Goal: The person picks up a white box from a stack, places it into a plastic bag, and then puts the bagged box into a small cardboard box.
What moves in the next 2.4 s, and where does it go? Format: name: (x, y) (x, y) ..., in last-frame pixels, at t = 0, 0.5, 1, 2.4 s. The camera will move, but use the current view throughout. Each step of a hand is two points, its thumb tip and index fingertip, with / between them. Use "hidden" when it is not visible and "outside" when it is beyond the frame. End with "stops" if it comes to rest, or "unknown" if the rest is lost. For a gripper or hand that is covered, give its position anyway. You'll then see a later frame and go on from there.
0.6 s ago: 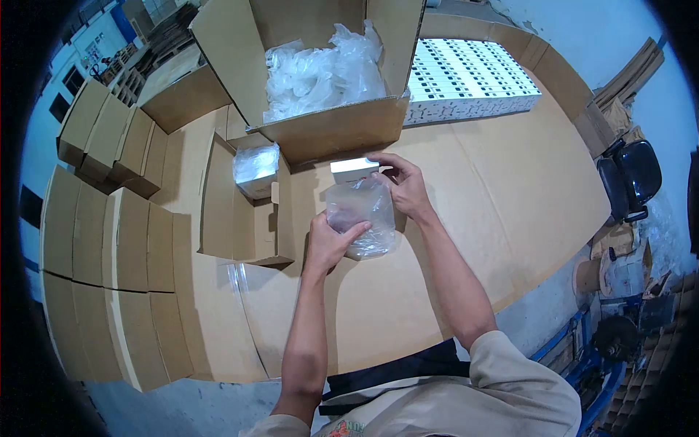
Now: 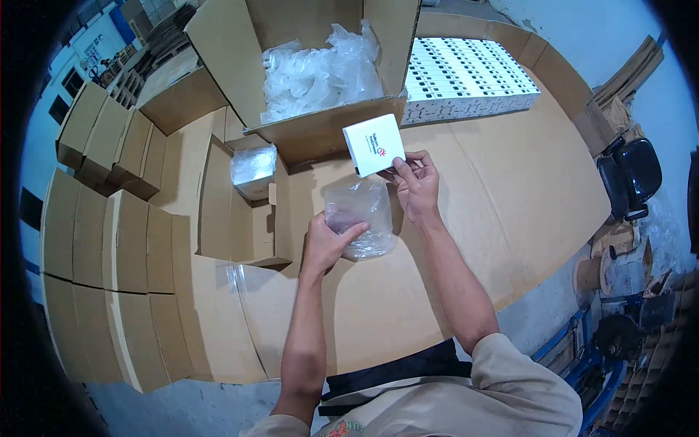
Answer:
small white box with logo: (374, 145) (362, 173) (365, 180) (346, 187)
left hand: (365, 226)/(354, 215) (365, 226)/(353, 213) (367, 226)/(355, 209) (313, 198)/(326, 195)
right hand: (396, 160)/(402, 156) (388, 171)/(393, 162) (389, 171)/(395, 158) (361, 206)/(364, 163)

